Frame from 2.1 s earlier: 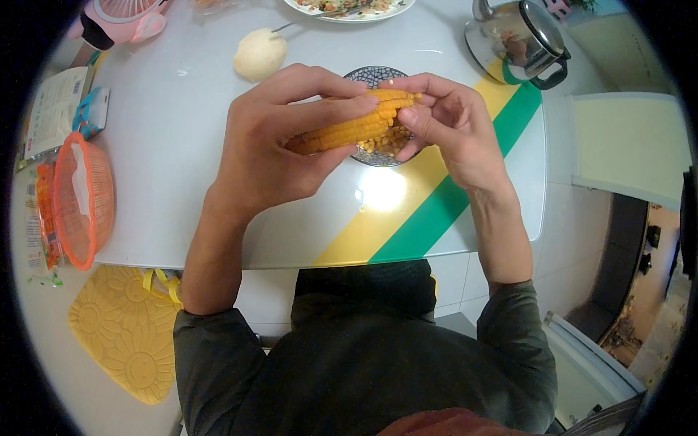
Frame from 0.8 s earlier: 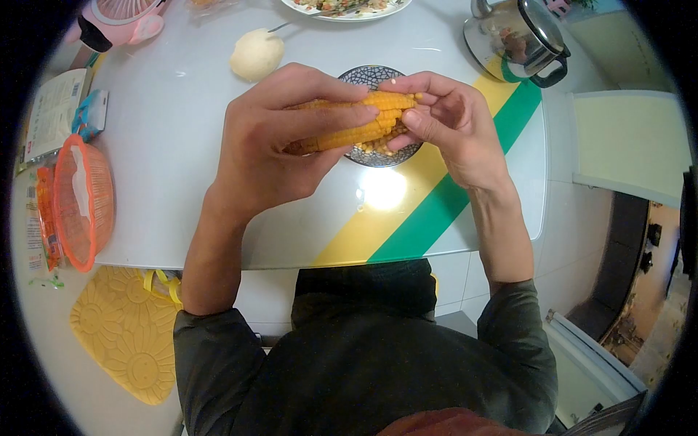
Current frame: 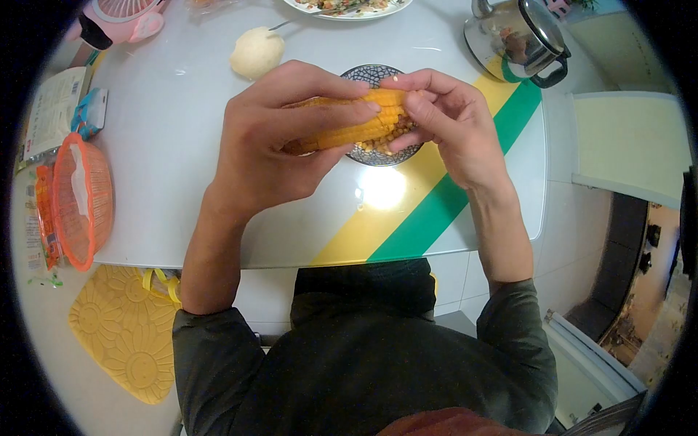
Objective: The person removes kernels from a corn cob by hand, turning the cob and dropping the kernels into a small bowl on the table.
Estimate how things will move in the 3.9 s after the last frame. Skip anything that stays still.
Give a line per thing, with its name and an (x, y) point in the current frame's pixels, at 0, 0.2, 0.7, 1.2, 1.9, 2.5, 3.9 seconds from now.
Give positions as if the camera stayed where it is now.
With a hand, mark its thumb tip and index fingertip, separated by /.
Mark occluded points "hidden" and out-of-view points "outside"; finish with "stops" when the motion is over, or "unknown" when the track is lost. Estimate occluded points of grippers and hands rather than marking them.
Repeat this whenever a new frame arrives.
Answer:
partly shelled corn cob: (349, 120) (349, 120) (351, 121) (343, 120) (329, 103) (356, 109) (349, 74)
left hand: (343, 142)/(371, 110) (340, 143)/(370, 112) (340, 144)/(370, 111) (340, 145)/(363, 99) (334, 135)/(334, 85) (335, 90)/(355, 81) (362, 73)/(353, 71)
right hand: (401, 98)/(384, 83) (398, 106)/(382, 87) (398, 115)/(383, 88) (397, 113)/(384, 85) (415, 93)/(393, 77) (406, 115)/(390, 74) (382, 134)/(397, 79)

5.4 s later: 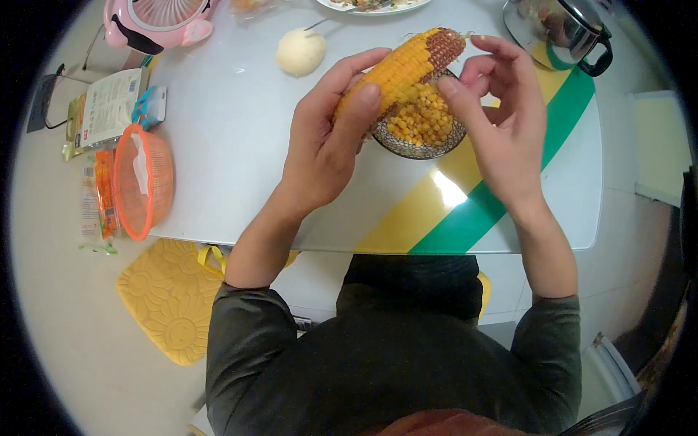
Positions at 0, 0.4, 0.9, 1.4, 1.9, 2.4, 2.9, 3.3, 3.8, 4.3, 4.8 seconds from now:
partly shelled corn cob: (399, 74) (395, 67) (406, 82) (406, 87) (408, 86) (408, 84) (401, 82) (408, 84) (406, 87) stops
left hand: (373, 82)/(389, 62) (361, 82)/(369, 50) (383, 96)/(391, 68) (395, 109)/(386, 65) (398, 111)/(388, 65) (400, 110)/(385, 65) (379, 104)/(379, 65) (398, 116)/(382, 63) (393, 115)/(385, 66) (392, 113)/(386, 70) (397, 119)/(390, 71)
right hand: (444, 86)/(470, 40) (421, 104)/(438, 65) (413, 113)/(446, 77) (414, 115)/(437, 92) (412, 114)/(433, 98) (423, 107)/(432, 102) (431, 89)/(441, 69) (437, 73)/(420, 77) (437, 85)/(421, 81) (427, 89)/(422, 89) (424, 94)/(416, 84)

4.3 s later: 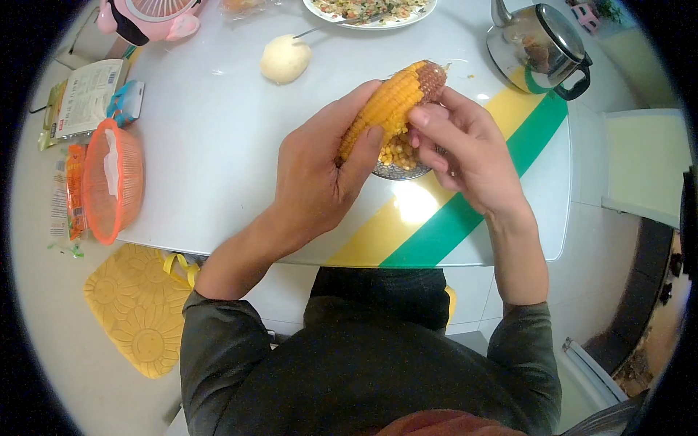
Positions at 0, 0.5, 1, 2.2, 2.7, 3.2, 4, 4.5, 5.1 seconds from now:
left hand: (378, 129)/(375, 86) (382, 136)/(379, 88) (377, 131)/(376, 88) (372, 137)/(377, 96) (370, 137)/(378, 94) (372, 135)/(375, 91) (370, 139)/(375, 94) (387, 148)/(380, 93) (364, 131)/(372, 93)
right hand: (416, 108)/(408, 107) (411, 113)/(402, 102) (416, 121)/(403, 100) (427, 95)/(415, 116) (422, 102)/(415, 113) (428, 103)/(420, 123) (418, 106)/(408, 103) (409, 121)/(404, 108) (406, 119)/(402, 104)

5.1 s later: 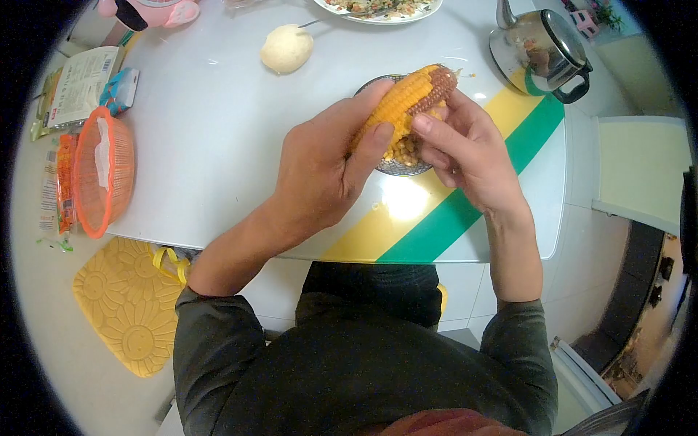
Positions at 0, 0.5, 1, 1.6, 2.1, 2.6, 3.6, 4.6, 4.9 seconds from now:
partly shelled corn cob: (402, 107) (407, 107) (408, 107) (413, 108) (413, 108) (421, 112) (406, 106) stops
left hand: (371, 123)/(380, 85) (368, 118)/(381, 85) (382, 127)/(385, 85) (389, 136)/(393, 86) (394, 141)/(394, 84) (404, 154)/(403, 93) (384, 131)/(384, 87) stops
right hand: (415, 113)/(409, 98) (416, 114)/(409, 100) (411, 113)/(412, 104) (420, 117)/(415, 104) (413, 122)/(411, 102) (422, 126)/(413, 109) (428, 119)/(410, 99) (420, 122)/(408, 98) (413, 116)/(405, 103)

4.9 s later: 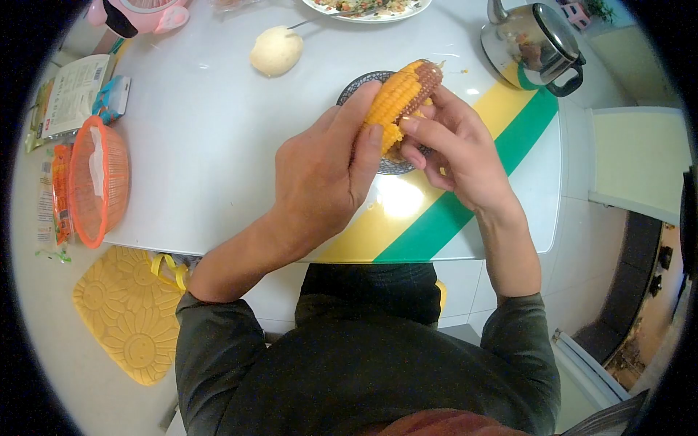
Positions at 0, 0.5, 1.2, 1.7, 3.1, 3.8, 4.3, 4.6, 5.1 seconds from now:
partly shelled corn cob: (397, 102) (399, 105) (396, 102) (398, 99) (384, 90) (381, 90) (378, 89) (379, 89) (389, 100)
left hand: (374, 129)/(372, 85) (377, 132)/(376, 89) (362, 120)/(365, 83) (365, 120)/(373, 84) (332, 115)/(350, 74) (332, 114)/(347, 76) (333, 114)/(345, 78) (334, 112)/(346, 76) (359, 124)/(361, 79)
right hand: (404, 115)/(396, 102) (410, 120)/(398, 100) (404, 116)/(399, 95) (405, 125)/(395, 88) (413, 120)/(397, 116) (407, 123)/(398, 107) (426, 120)/(405, 120) (412, 121)/(400, 108) (391, 135)/(391, 123)

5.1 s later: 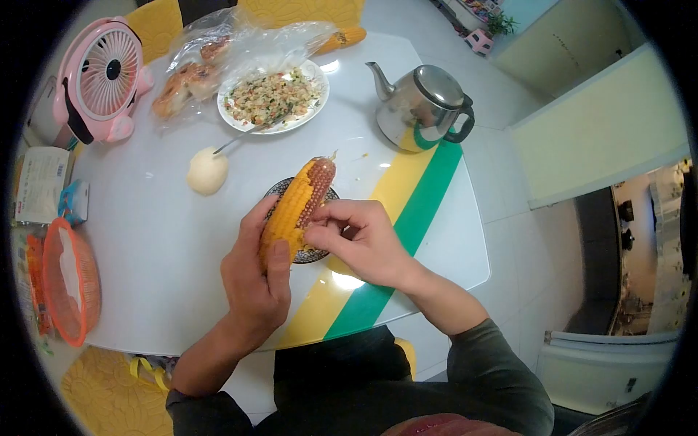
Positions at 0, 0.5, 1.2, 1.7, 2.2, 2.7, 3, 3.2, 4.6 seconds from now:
left hand: (277, 237)/(272, 199) (293, 248)/(276, 193) (287, 249)/(278, 194) (283, 248)/(276, 194) (288, 249)/(277, 195) (285, 243)/(275, 192) (290, 240)/(282, 188) (295, 237)/(285, 186) (276, 235)/(270, 189)

